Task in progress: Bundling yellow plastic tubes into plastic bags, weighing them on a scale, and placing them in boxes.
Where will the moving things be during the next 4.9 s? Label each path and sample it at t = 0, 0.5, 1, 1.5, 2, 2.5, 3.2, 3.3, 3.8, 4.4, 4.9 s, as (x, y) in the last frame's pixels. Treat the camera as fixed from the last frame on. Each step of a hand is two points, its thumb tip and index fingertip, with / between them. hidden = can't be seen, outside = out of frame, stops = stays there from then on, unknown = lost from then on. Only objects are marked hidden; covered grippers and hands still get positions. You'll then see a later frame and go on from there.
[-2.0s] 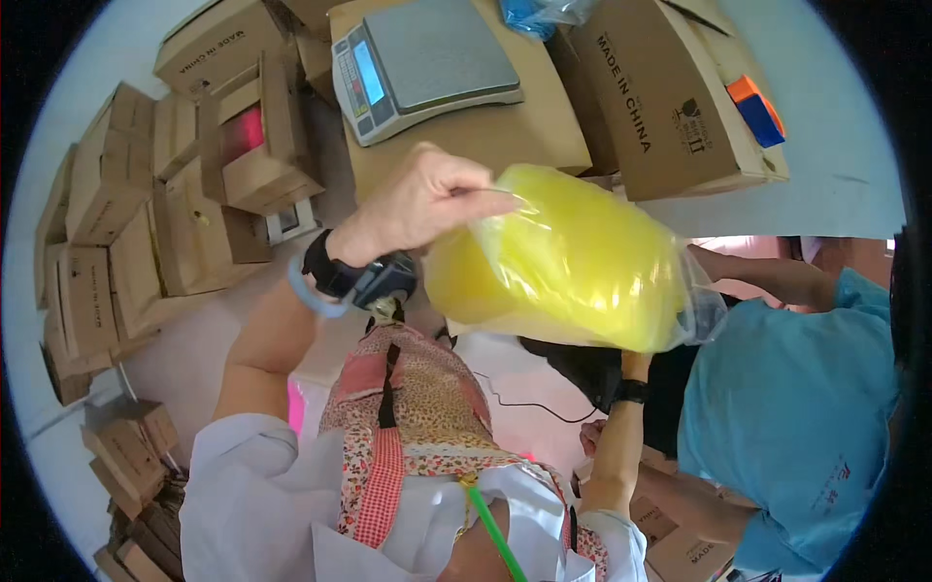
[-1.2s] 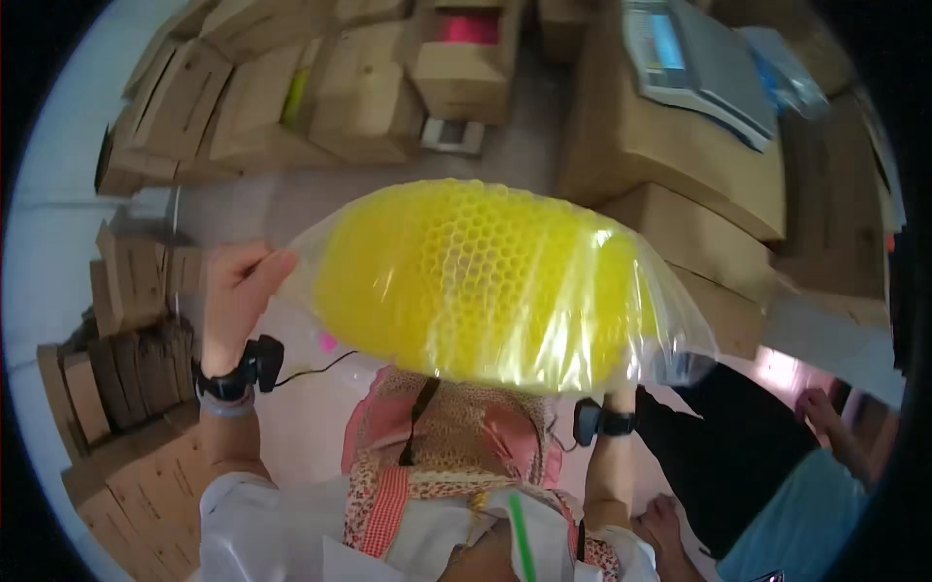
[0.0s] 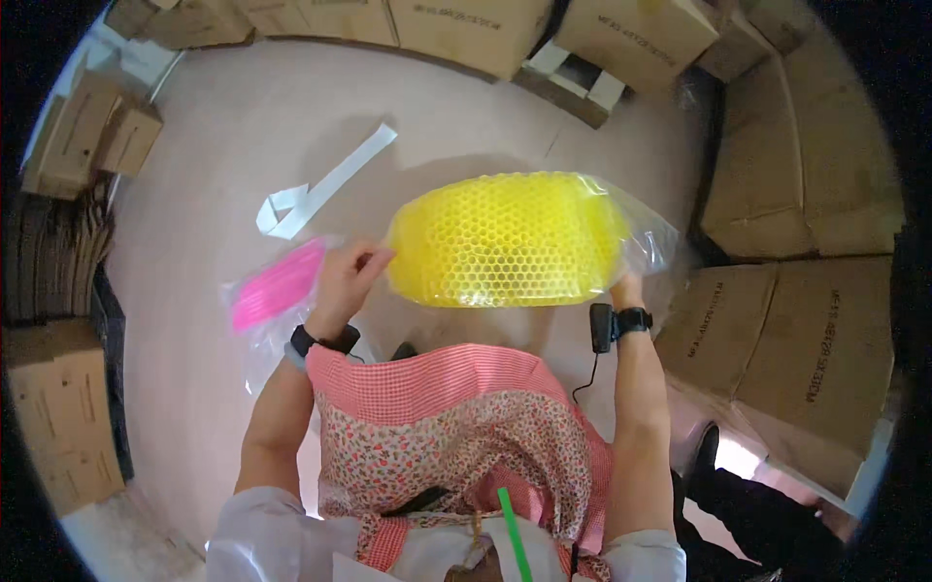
clear bag of yellow plastic tubes: (507, 242) (520, 239) (501, 211) (468, 187) (464, 187) (469, 149) (512, 197) (522, 193) (504, 195) (506, 218) (515, 203)
left hand: (394, 257)/(385, 242) (405, 212)/(383, 212) (370, 181)/(349, 180) (324, 141)/(304, 145) (321, 140)/(305, 141) (299, 167)/(292, 179) (400, 143)/(391, 166) (417, 143)/(404, 160) (381, 135)/(362, 137) (377, 195)/(349, 209) (366, 139)/(353, 124)
right hand: (618, 246)/(621, 234) (621, 260)/(622, 247) (623, 248)/(629, 233) (592, 228)/(598, 219) (584, 244)/(588, 231) (636, 148)/(622, 152) (684, 186)/(706, 147) (683, 209)/(695, 192) (676, 224)/(674, 224) (675, 229)/(664, 242) (661, 190)/(658, 202)

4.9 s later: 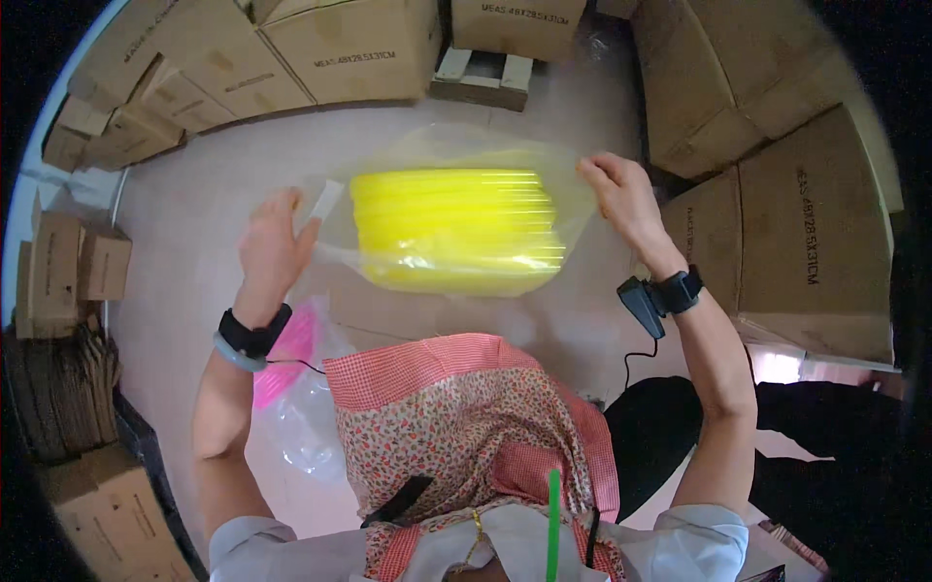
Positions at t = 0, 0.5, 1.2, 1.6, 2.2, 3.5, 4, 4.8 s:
clear bag of yellow plastic tubes: (456, 227) (469, 233) (472, 236) (450, 235) (474, 204) hidden hidden hidden
left hand: (311, 215)/(295, 205) (470, 199)/(460, 169) (442, 215)/(444, 164) (314, 234)/(303, 248) (303, 211)/(296, 233) unknown
right hand: (588, 163)/(591, 174) (552, 163)/(554, 162) (563, 199)/(558, 178) (591, 215)/(582, 196) (617, 229)/(607, 195) unknown

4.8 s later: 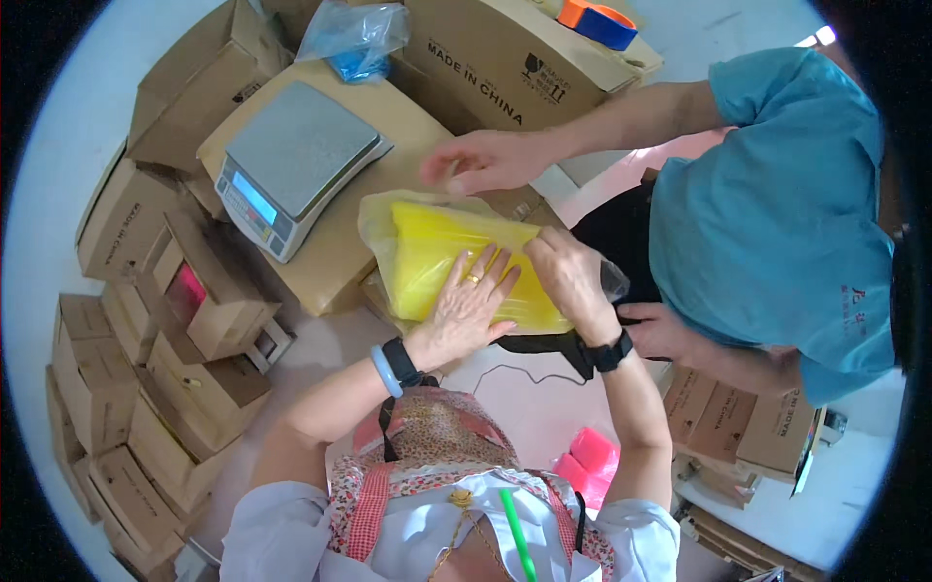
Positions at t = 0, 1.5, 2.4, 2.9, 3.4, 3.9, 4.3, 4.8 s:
clear bag of yellow plastic tubes: (478, 268) (498, 274) (483, 287) (481, 285) (485, 274) (475, 271) (475, 274) (502, 290)
orange and blue tape dispenser: (597, 22) (597, 22) (597, 22) (597, 22) (606, 30) (591, 42) (607, 155) (527, 491)
left hand: (511, 323)/(515, 267) (472, 264)/(474, 255) (461, 313)/(469, 293) (465, 342)/(480, 310) (475, 335)/(482, 304) (469, 334)/(475, 302) (475, 338)/(481, 305) (530, 452)/(540, 447)
right hand: (540, 263)/(533, 251) (440, 311)/(457, 263) (501, 349)/(500, 337) (520, 317)/(520, 298) (591, 46)/(588, 30) (605, 42)/(614, 39) (625, 182)/(607, 189) (497, 496)/(527, 484)

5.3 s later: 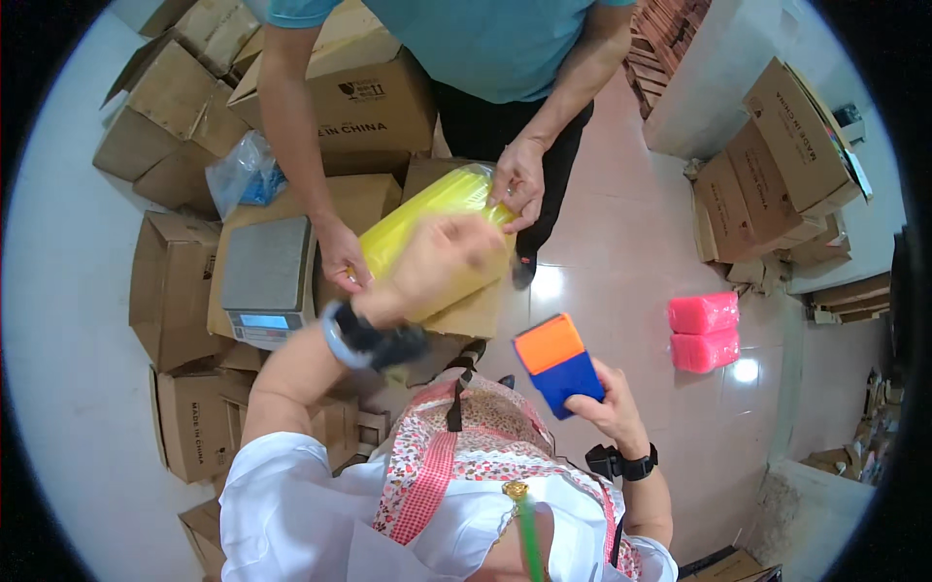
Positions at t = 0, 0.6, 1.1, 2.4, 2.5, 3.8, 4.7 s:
orange and blue tape dispenser: (559, 365) (534, 298) (532, 293) (474, 350) (468, 354) (464, 338) (532, 415)
left hand: (493, 235)/(498, 248) (427, 161)/(422, 175) (479, 211)/(496, 177) (474, 302)/(478, 319) (469, 303)/(474, 319) (411, 325)/(443, 299) (457, 382)/(469, 365)
right hand: (565, 401)/(564, 369) (548, 332)/(543, 324) (538, 318)/(534, 318) (487, 375)/(486, 358) (483, 377)/(481, 359) (475, 361)/(476, 355) (532, 421)/(537, 428)

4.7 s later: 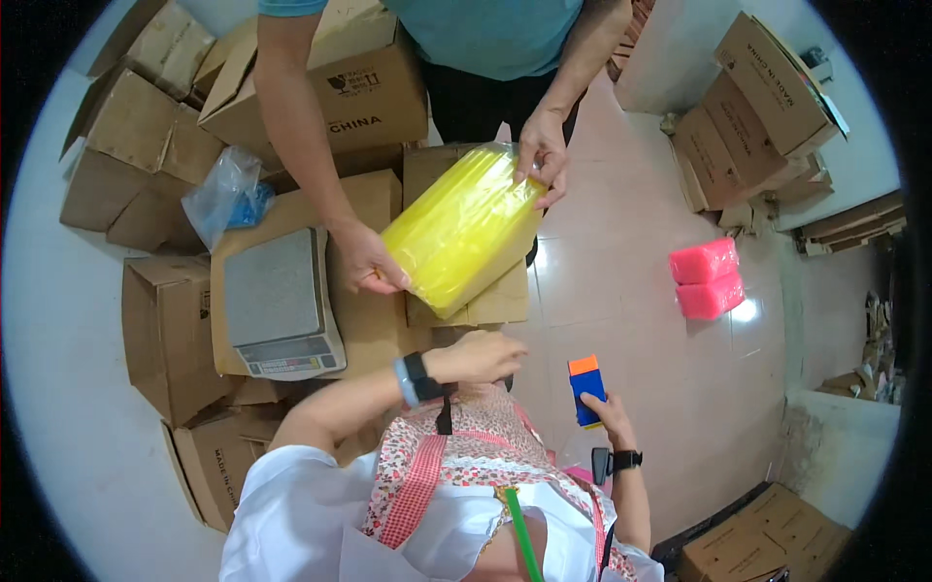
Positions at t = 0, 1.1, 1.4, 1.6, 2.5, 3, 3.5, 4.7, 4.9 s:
orange and blue tape dispenser: (587, 390) (548, 308) (556, 298) (553, 287) (544, 302) (543, 305) (541, 302) (542, 262) (527, 270)
left hand: (509, 373)/(515, 353) (497, 286)/(506, 283) (501, 279)/(510, 276) (501, 269)/(510, 265) (451, 257)/(464, 260) unknown
right hand: (581, 396)/(585, 401) (590, 336)/(578, 310) (601, 325)/(588, 301) (600, 314)/(586, 293) (577, 328)/(571, 312) (575, 335)/(569, 318) (569, 327)/(563, 312) (568, 294)/(563, 278) (568, 302)/(559, 287)

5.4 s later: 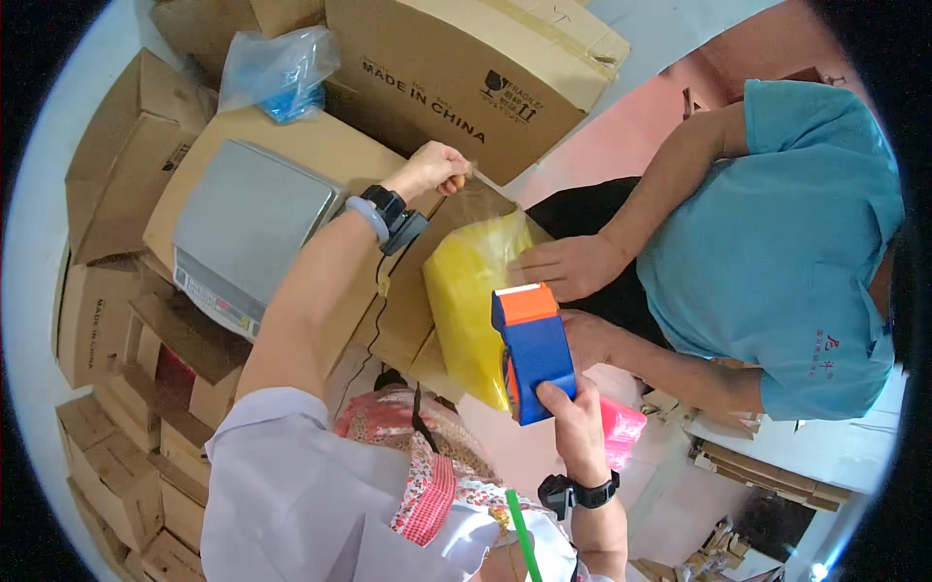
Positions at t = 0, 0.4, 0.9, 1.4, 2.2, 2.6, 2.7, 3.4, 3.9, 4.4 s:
orange and blue tape dispenser: (534, 349) (541, 368) (573, 452) (560, 468) (515, 454) (439, 414) (420, 381) (380, 358) (265, 387) hidden
left hand: (473, 164)/(467, 178) (486, 212)/(480, 195) (501, 241)/(490, 196) (490, 233)/(483, 192) (503, 433)/(507, 427) (369, 436)/(368, 426) (321, 451)/(317, 441) (283, 525)/(276, 519) (238, 486)/(233, 481) (231, 474)/(230, 470)
right hand: (539, 392)/(530, 379) (552, 394)/(542, 387) (583, 481)/(578, 469) (575, 496)/(569, 486) (507, 460)/(521, 452) (443, 440)/(451, 423) (425, 405)/(436, 390) (406, 315)/(422, 304) (144, 152)/(152, 142) (51, 202)/(55, 189)

